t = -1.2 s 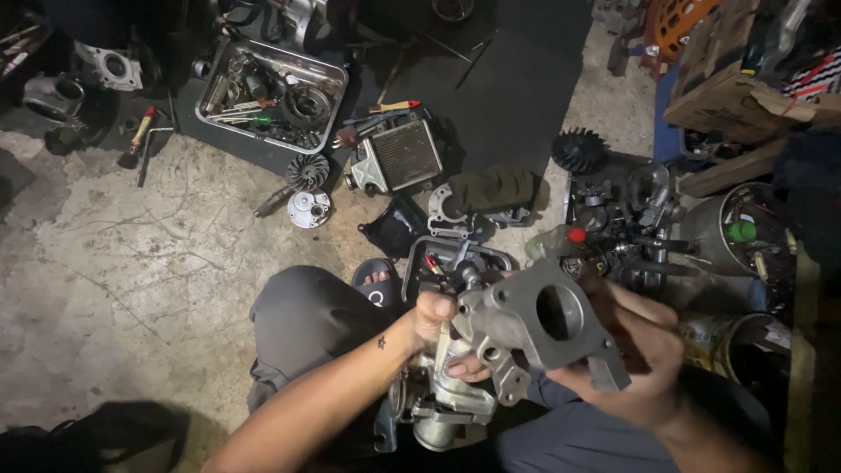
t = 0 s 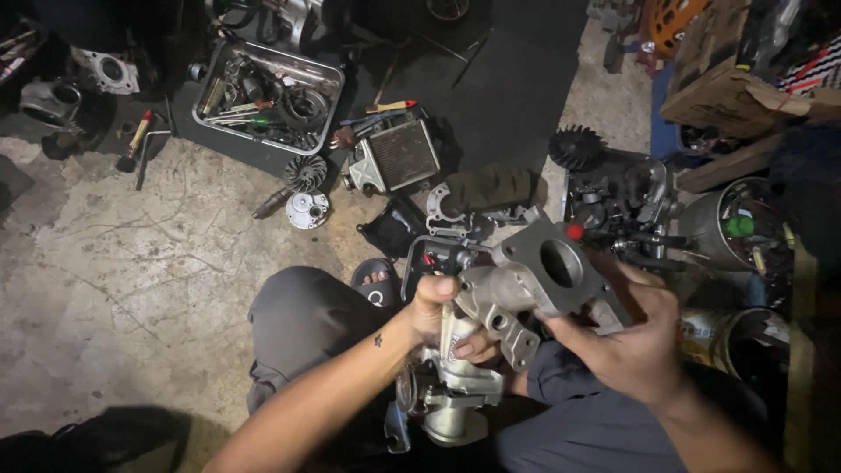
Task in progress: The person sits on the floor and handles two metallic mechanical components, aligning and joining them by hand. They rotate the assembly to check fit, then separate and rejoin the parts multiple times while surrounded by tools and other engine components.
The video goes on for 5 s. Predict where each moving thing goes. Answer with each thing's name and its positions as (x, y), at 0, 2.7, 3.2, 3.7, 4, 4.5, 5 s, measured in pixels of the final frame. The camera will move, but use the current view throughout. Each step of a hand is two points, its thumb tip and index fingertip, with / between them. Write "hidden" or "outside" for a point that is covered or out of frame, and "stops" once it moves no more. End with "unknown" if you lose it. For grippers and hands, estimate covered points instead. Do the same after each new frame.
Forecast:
gray flanged metal intake manifold: (532, 282) hidden hidden hidden (564, 242) (540, 250) (543, 252)
silver throttle body assembly with blue bracket: (449, 368) hidden hidden (494, 340) (467, 350) (464, 353) (463, 359)

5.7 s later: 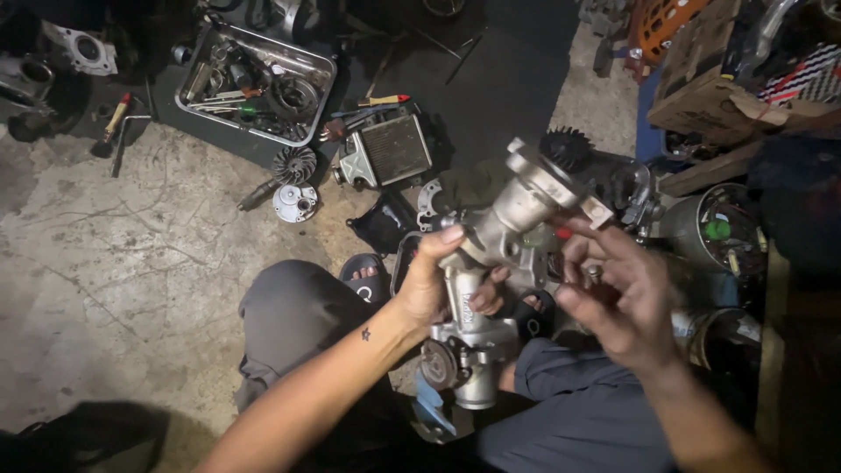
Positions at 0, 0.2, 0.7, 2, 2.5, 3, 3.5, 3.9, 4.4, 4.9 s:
gray flanged metal intake manifold: (526, 206) (550, 223) (576, 227) (677, 218) (652, 223) (631, 220) (600, 226) (583, 232) (552, 249) (543, 255)
silver throttle body assembly with blue bracket: (467, 332) (485, 339) (495, 345) (454, 367) (448, 369) (485, 347) (500, 341) (499, 340) (480, 332) (498, 334)
left hand: (450, 224)/(508, 239) (486, 232)/(529, 255) (500, 225)/(536, 266) (486, 271)/(525, 303) (476, 281)/(522, 314) (526, 270)/(550, 277) (564, 313)/(561, 265) (562, 297)/(546, 264) (509, 278)/(508, 246) (503, 279)/(510, 251)
right hand: (562, 281)/(562, 228) (568, 257)/(564, 231) (573, 240)/(586, 224) (713, 226)/(691, 184) (689, 229)/(661, 204) (669, 210)/(623, 213) (632, 220)/(588, 209) (612, 221)/(577, 227) (548, 242)/(553, 273) (563, 300)/(568, 276)

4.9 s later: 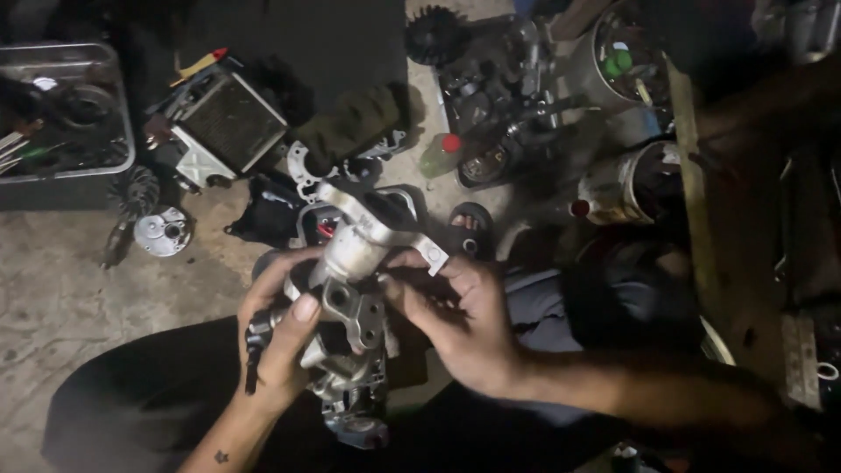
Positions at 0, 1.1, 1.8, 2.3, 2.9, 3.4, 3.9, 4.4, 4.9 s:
gray flanged metal intake manifold: (355, 254) (371, 239) (406, 200) (435, 179) (422, 190) (405, 182) (416, 187) (419, 190) (421, 201)
silver throttle body assembly with blue bracket: (342, 368) (354, 365) (365, 360) (392, 333) (366, 351) (358, 349) (363, 354) (356, 357) (362, 370)
left hand: (312, 310)/(332, 257) (329, 294)/(346, 251) (364, 270)/(376, 247) (382, 252)/(403, 207) (363, 269)/(376, 217) (349, 272)/(362, 212) (351, 291)/(371, 214) (343, 298)/(372, 226) (341, 305)/(379, 223)
right hand: (395, 297)/(386, 269) (396, 289)/(401, 255) (434, 256)/(435, 225) (459, 219)/(466, 198) (454, 230)/(454, 214) (450, 247)/(439, 212) (453, 230)/(451, 226) (460, 231)/(455, 225) (468, 223)/(460, 228)

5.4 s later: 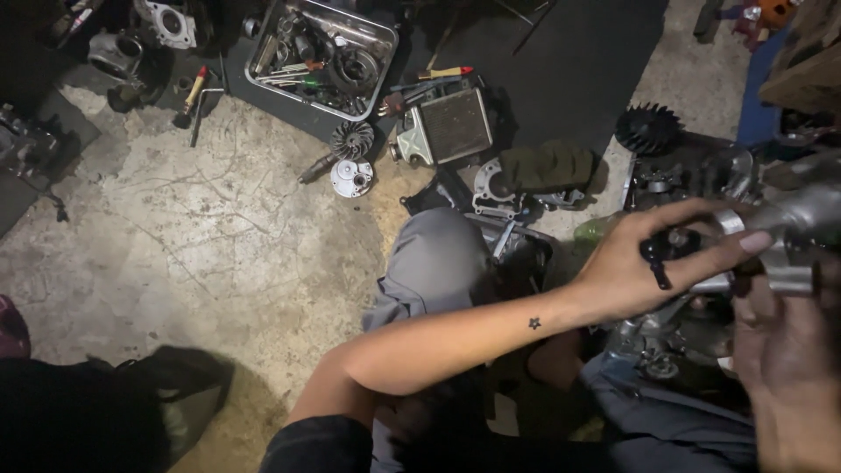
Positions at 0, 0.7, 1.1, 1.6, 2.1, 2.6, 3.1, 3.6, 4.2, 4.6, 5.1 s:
gray flanged metal intake manifold: (795, 217) (785, 205) (778, 206) (765, 209) (779, 210) (781, 213) (765, 212) (766, 217) (768, 218) (755, 210) (755, 215)
silver throttle body assembly with blue bracket: (664, 326) (653, 316) (652, 318) (644, 316) stops
left hand: (742, 257)/(745, 218) (731, 249)/(724, 225) (726, 246)/(719, 224) (718, 248)/(711, 234) (721, 252)/(719, 230) (725, 255)/(723, 226) (717, 249)/(711, 234) (719, 252)/(714, 229) (721, 254)/(709, 226) (713, 249)/(703, 217) (713, 249)/(708, 222)
right hand: (787, 264)/(782, 251) (762, 270)/(798, 248) (761, 261)/(786, 244) (751, 256)/(758, 242) (768, 260)/(782, 249) (764, 266)/(782, 259) (749, 274)/(765, 245) (739, 272)/(753, 260) (744, 270)/(761, 264) (739, 267)/(745, 239) (741, 263)/(758, 239)

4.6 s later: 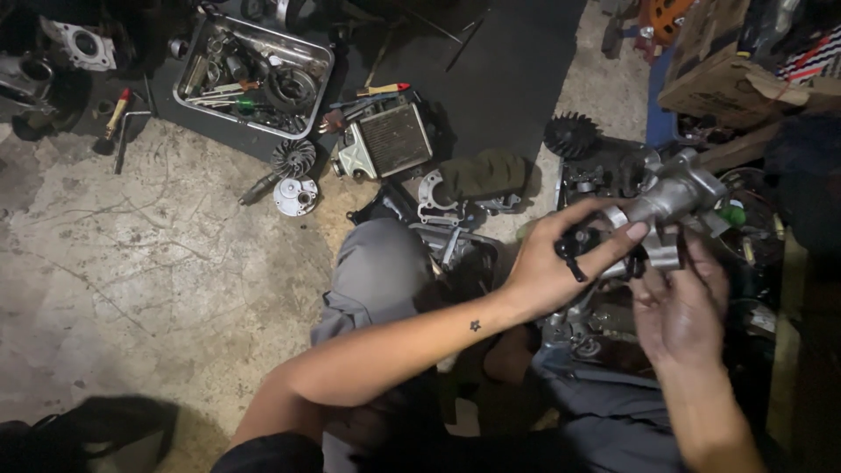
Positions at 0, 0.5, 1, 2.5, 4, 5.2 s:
gray flanged metal intake manifold: (668, 201) (668, 205) (662, 203) (680, 215) (641, 198) (537, 172)
silver throttle body assembly with blue bracket: (582, 309) (584, 310) (586, 308) (585, 313) (546, 333) (503, 311)
left hand: (632, 239)/(625, 211) (633, 239)/(630, 215) (628, 236)/(623, 214) (651, 255)/(650, 210) (583, 236)/(600, 222) (502, 195)/(533, 209)
right hand: (664, 253)/(666, 228) (664, 249)/(675, 227) (655, 257)/(665, 241) (680, 247)/(684, 239) (650, 232)/(656, 225) (551, 179)/(551, 195)

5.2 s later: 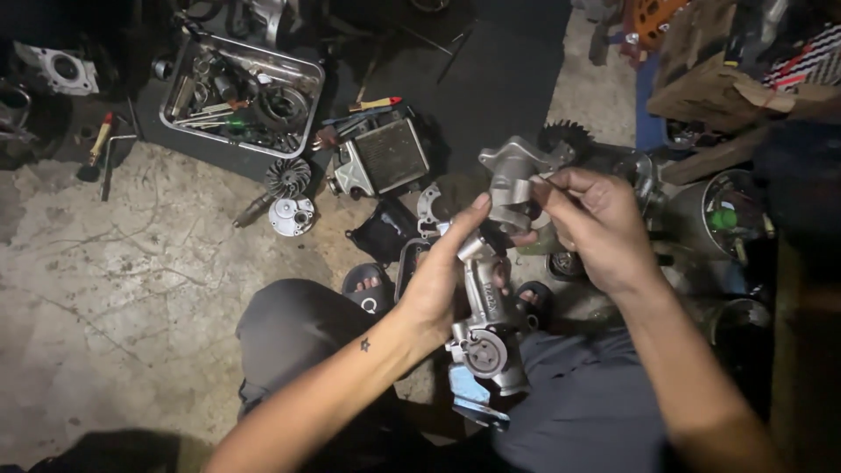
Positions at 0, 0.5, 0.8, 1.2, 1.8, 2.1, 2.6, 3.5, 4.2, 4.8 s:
gray flanged metal intake manifold: (515, 177) (520, 180) (524, 189) (525, 195) (530, 205) (517, 193) (534, 245) (528, 228) (522, 215) (518, 214)
silver throttle body assembly with blue bracket: (486, 322) (473, 327) (468, 333) (467, 338) (464, 339) (470, 331) (472, 329) (467, 325) stops
left hand: (478, 204)/(514, 215) (472, 187)/(494, 231) (474, 198)/(500, 234) (473, 203)/(503, 243) (486, 211)/(511, 258) (503, 238)/(518, 233) (530, 306)/(524, 250) (522, 289)/(515, 242) (510, 268)/(511, 237) (513, 268)/(508, 239)
right hand: (532, 184)/(533, 200) (562, 199)/(548, 184) (568, 201)/(543, 200) (564, 214)/(542, 206) (565, 217)/(560, 214) (561, 231)/(565, 221) (548, 249)/(563, 222) (550, 232)/(557, 230) (561, 222)/(561, 220) (552, 221)/(550, 218)

